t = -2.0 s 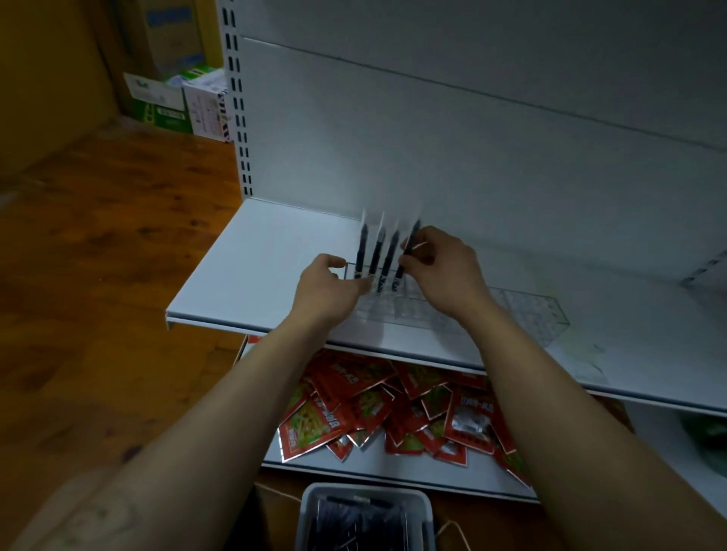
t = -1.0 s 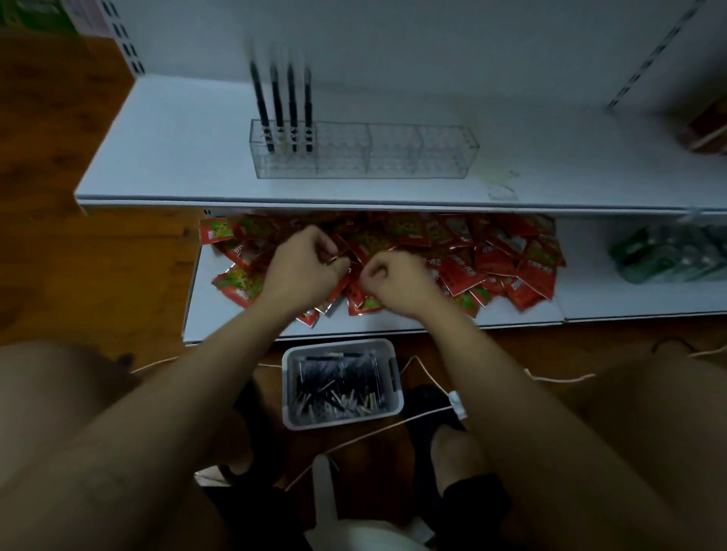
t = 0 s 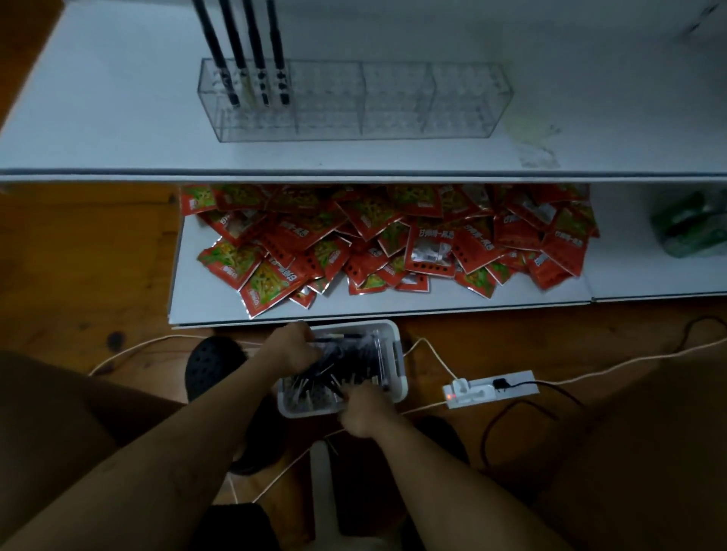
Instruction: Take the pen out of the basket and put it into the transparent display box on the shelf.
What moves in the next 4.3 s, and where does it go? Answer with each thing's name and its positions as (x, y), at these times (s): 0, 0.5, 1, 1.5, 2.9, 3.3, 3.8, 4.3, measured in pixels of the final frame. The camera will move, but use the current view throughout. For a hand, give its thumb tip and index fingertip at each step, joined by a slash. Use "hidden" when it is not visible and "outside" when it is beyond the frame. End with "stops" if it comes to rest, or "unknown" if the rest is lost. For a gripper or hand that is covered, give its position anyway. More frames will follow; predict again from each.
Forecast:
black pen with clear cap: hidden hidden hidden (368, 319) outside (305, 12) (298, 56) (298, 56)
left hand: (324, 349)/(311, 340) (318, 353)/(306, 346) (327, 359)/(319, 368) (313, 289)/(307, 303) (196, 70)/(166, 57) (250, 62)/(201, 42) (252, 62)/(198, 44) (294, 147)/(243, 129)
right hand: (344, 415)/(344, 400) (350, 394)/(352, 402) (353, 382)/(360, 374) (355, 351)/(359, 353) outside (298, 24)/(307, 33) (287, 55)/(307, 19) (397, 234)/(395, 245)

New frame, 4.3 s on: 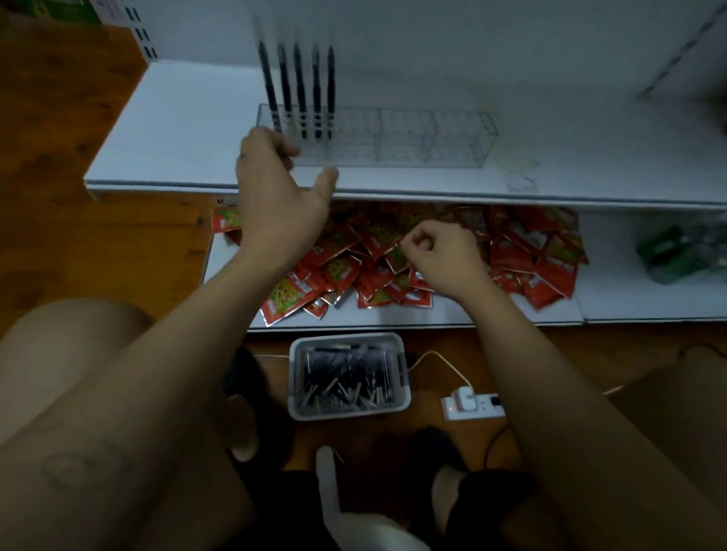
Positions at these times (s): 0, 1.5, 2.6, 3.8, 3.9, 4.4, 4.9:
black pen with clear cap: hidden hidden (380, 174) (329, 77) (329, 78) (352, 77) (347, 90)
left hand: (332, 165)/(296, 152) (326, 328)/(315, 326) (306, 167)/(299, 166) (302, 123)/(255, 104) (301, 123)/(254, 103) (296, 110)/(257, 81) (290, 138)/(243, 112)
right hand: (406, 241)/(405, 250) (388, 379)/(368, 363) (360, 223)/(364, 205) (334, 92)/(339, 95) (334, 96)/(339, 97) (342, 86)/(344, 82) (362, 110)/(378, 85)

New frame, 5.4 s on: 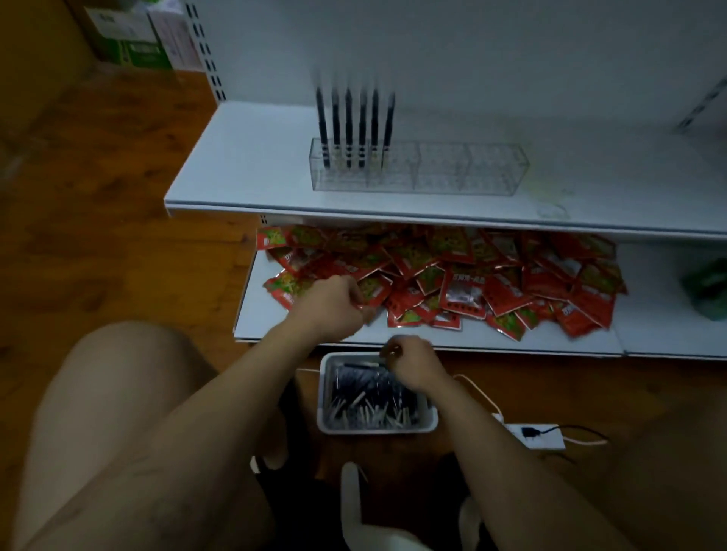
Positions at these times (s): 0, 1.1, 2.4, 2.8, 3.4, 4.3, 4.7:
black pen with clear cap: hidden hidden (415, 262) (440, 209) (415, 87) (398, 139) (398, 139)
left hand: (377, 307)/(362, 306) (331, 365)/(331, 371) (364, 294)/(363, 292) (355, 234)/(353, 239) (353, 132)/(307, 124) (362, 147)/(307, 119) (398, 267)/(386, 261)
right hand: (389, 357)/(383, 359) (373, 381)/(370, 387) (412, 272)/(445, 199) (436, 205)/(441, 200) (415, 68)/(414, 65) (405, 153)/(411, 144) (394, 295)/(393, 291)

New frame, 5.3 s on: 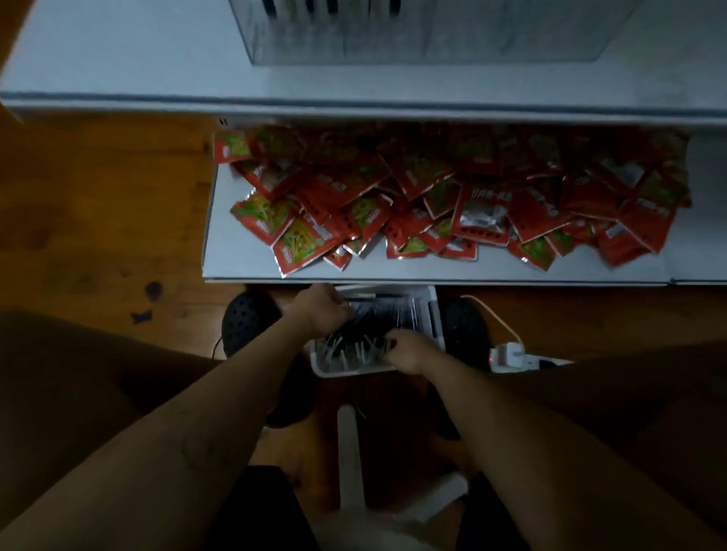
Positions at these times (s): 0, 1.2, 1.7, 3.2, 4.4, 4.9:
black pen with clear cap: hidden (387, 267) outside outside stops
left hand: (355, 310)/(341, 308) (380, 262)/(359, 256) (353, 70)/(328, 40) outside (359, 322)/(350, 331) (357, 315)/(357, 323)
right hand: (390, 357)/(387, 340) (385, 314)/(377, 307) outside outside (383, 348)/(384, 358) (383, 372)/(390, 366)

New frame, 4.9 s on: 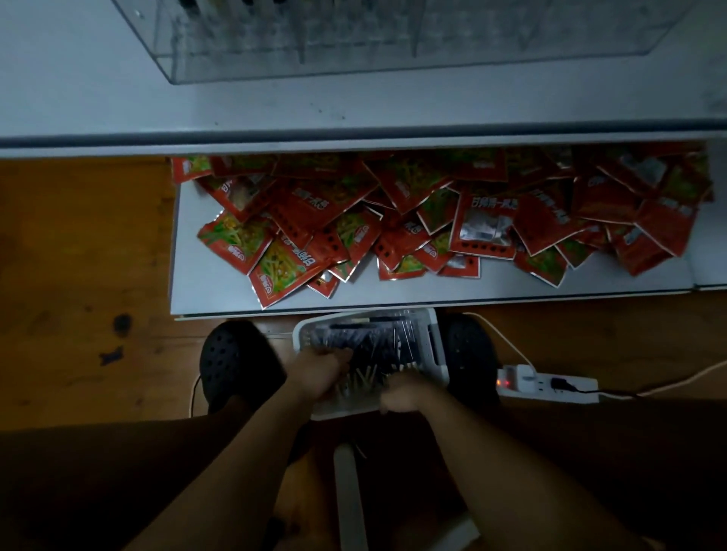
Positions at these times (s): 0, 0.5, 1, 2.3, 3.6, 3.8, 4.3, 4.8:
black pen with clear cap: hidden hidden (476, 260) outside outside stops
left hand: (349, 351)/(349, 361) (359, 349)/(360, 362) (379, 333)/(366, 345) outside outside (375, 257)/(332, 255) (356, 383)/(345, 400) (356, 372)/(351, 388)
right hand: (382, 407)/(390, 394) (412, 380)/(407, 377) (471, 345)/(446, 310) outside (446, 48)/(482, 86) (398, 289)/(404, 293) (403, 404)/(416, 412) (407, 388)/(409, 394)

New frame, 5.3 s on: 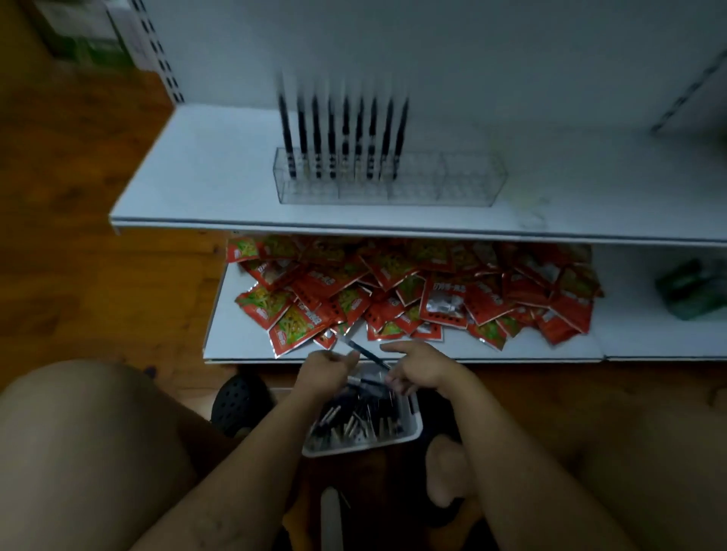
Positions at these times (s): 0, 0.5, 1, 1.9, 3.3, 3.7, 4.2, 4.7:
black pen with clear cap: (367, 354) (372, 243) (447, 114) (413, 151) stops
black pen with clear cap: hidden hidden hidden hidden hidden hidden (366, 357) (376, 284)
left hand: (359, 351)/(352, 369) (375, 219)/(367, 233) (303, 131)/(250, 125) (316, 146)/(268, 141) (338, 391)/(328, 405) (329, 371)/(321, 382) (349, 340)/(333, 353) (390, 277)/(370, 298)
right hand: (399, 374)/(382, 348) (371, 281)/(387, 298) (443, 92)/(444, 95) (416, 144)/(438, 117) (354, 433)/(353, 431) (365, 418)/(367, 425) (398, 385)/(393, 393) (372, 329)/(375, 337)

